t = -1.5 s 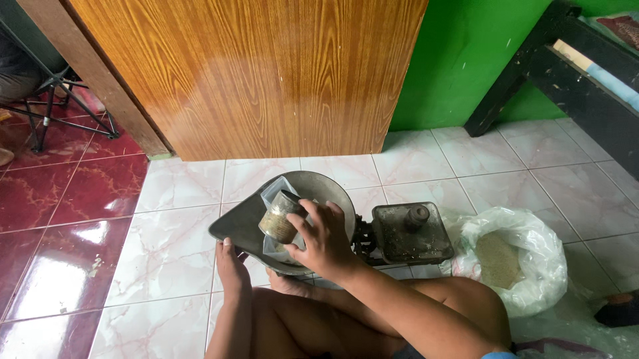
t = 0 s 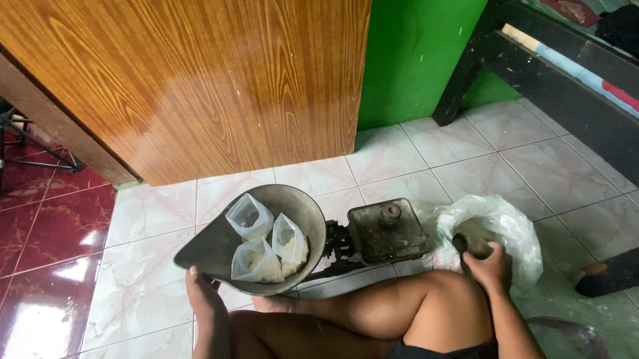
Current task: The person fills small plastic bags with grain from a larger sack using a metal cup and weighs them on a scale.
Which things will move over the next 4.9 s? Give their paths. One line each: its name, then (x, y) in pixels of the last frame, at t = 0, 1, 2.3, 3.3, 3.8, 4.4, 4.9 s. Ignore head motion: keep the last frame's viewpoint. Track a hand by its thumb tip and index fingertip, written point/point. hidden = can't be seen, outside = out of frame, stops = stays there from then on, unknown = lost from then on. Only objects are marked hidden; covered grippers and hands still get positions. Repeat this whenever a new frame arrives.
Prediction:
metal tin cup: (471, 246) (493, 232) (289, 183) (312, 174) (475, 239) (483, 242) (458, 238)
left hand: (194, 271)/(205, 262) (194, 270)/(203, 259) (189, 271)/(199, 254) (189, 270)/(201, 254) (190, 277)/(184, 269) (190, 274)/(200, 264) (191, 272)/(197, 259)
right hand: (466, 256)/(488, 245) (490, 245)/(514, 242) (291, 205)/(313, 173) (313, 203)/(335, 168) (474, 256)/(505, 246) (480, 249)/(505, 250) (463, 249)/(478, 235)

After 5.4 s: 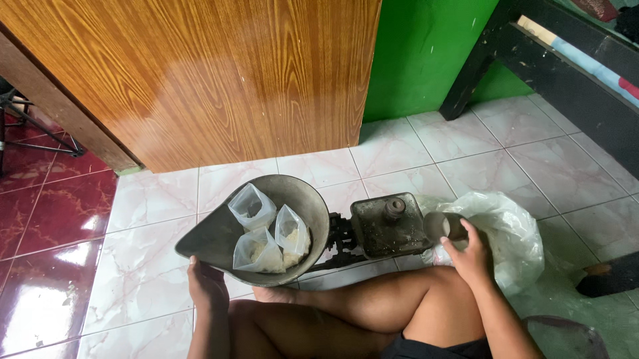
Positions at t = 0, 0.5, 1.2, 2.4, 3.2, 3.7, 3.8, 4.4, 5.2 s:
metal tin cup: (445, 227) (446, 224) (449, 221) (430, 219) (421, 227) (427, 221) (438, 217) (483, 238) (486, 231)
left hand: (193, 258)/(200, 244) (195, 257)/(196, 248) (195, 257)/(203, 240) (196, 259)/(203, 251) (191, 257)/(202, 237) (186, 264)/(211, 241) (186, 263)/(211, 240) stops
right hand: (444, 239)/(460, 220) (447, 238)/(465, 219) (447, 239)/(468, 215) (433, 240)/(429, 226) (430, 245)/(413, 233) (432, 241)/(427, 230) (438, 239)/(443, 223) (473, 244)/(498, 233) (489, 239)/(501, 241)

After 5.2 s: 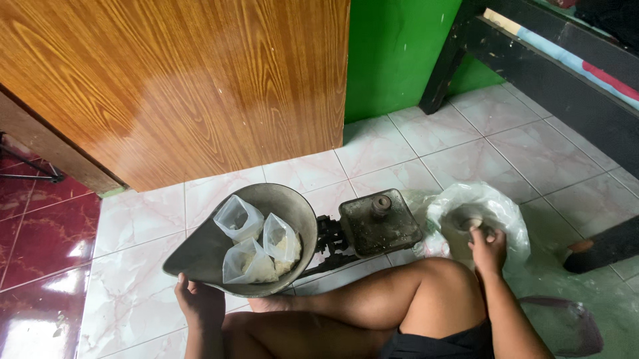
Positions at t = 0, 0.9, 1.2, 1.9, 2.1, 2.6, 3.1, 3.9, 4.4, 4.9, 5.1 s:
metal tin cup: (471, 220) (302, 205) (280, 211) (274, 219) (271, 219) (386, 186) (428, 219) (410, 219) stops
left hand: (184, 273)/(201, 253) (194, 271)/(204, 252) (193, 272)/(204, 252) (192, 272)/(204, 252) (192, 273)/(204, 251) (192, 273)/(203, 252) (193, 272)/(201, 254) (177, 276)/(195, 251) (173, 280)/(197, 253) (172, 281)/(198, 254) (167, 283)/(195, 253)
right hand: (474, 228)/(486, 229) (306, 228)/(324, 194) (286, 236)/(298, 201) (280, 244)/(281, 218) (282, 243)/(275, 224) (412, 195)/(406, 197) (426, 234)/(448, 208) (419, 240)/(405, 222) (416, 233)/(414, 220) (414, 239)/(404, 223) (415, 235)/(407, 221)

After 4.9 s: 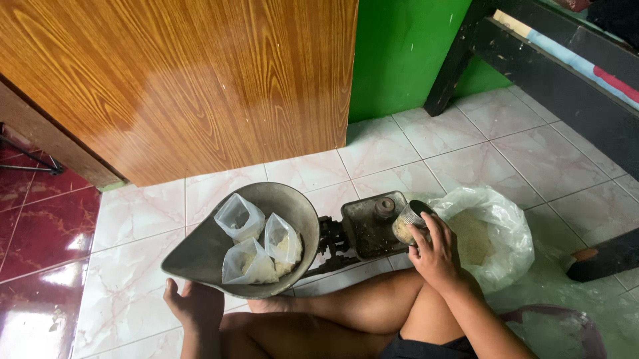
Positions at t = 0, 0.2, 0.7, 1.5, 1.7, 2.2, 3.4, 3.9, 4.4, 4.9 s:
metal tin cup: (413, 222) (415, 219) (410, 223) (412, 221) (415, 217) (409, 225) (461, 234) (480, 223) (414, 214) (267, 189)
left hand: (172, 278)/(200, 251) (167, 280)/(197, 251) (173, 278)/(200, 251) (171, 280)/(200, 251) (169, 281)/(195, 250) (172, 280)/(195, 253) (181, 273)/(199, 252) (181, 272)/(200, 250) (184, 272)/(202, 249) (190, 270)/(208, 251)
right hand: (419, 243)/(410, 226) (420, 238)/(413, 224) (418, 243)/(407, 226) (419, 241)/(408, 225) (421, 237)/(412, 224) (416, 247)/(402, 230) (455, 240)/(471, 226) (494, 233)/(491, 233) (429, 224)/(435, 218) (272, 209)/(288, 177)

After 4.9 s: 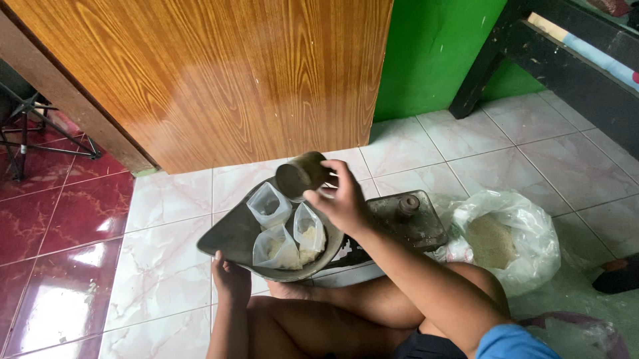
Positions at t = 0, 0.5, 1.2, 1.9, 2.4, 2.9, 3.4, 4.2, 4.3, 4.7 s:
metal tin cup: (302, 176) (266, 181) (263, 178) (261, 178) (261, 179) (261, 179) (264, 177) (264, 223) stops
right hand: (306, 194)/(321, 167) (272, 205)/(270, 161) (270, 204)/(266, 168) (269, 204)/(264, 167) (269, 205)/(265, 166) (268, 205)/(265, 167) (270, 200)/(277, 156) (275, 250)/(268, 215) (272, 251)/(267, 216) (275, 251)/(258, 219)

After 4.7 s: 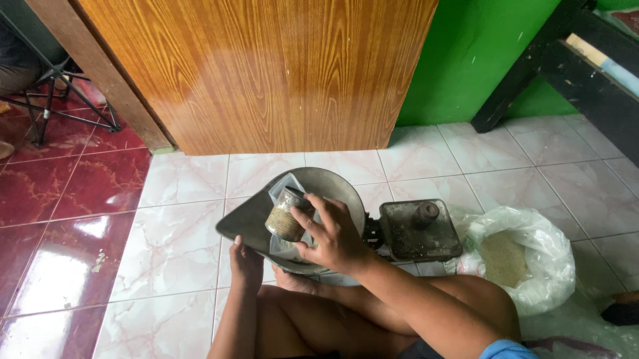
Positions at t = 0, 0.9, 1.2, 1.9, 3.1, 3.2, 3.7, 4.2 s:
metal tin cup: (290, 214) (539, 218) (543, 248) (502, 253) (517, 235) (507, 225) (538, 249) (550, 247)
right hand: (298, 241)/(288, 207) (566, 247)/(530, 212) (580, 257)/(539, 241) (491, 254)/(516, 244) (531, 246)/(526, 241) (519, 237)/(515, 231) (519, 258)/(555, 247) (528, 260)/(562, 247)

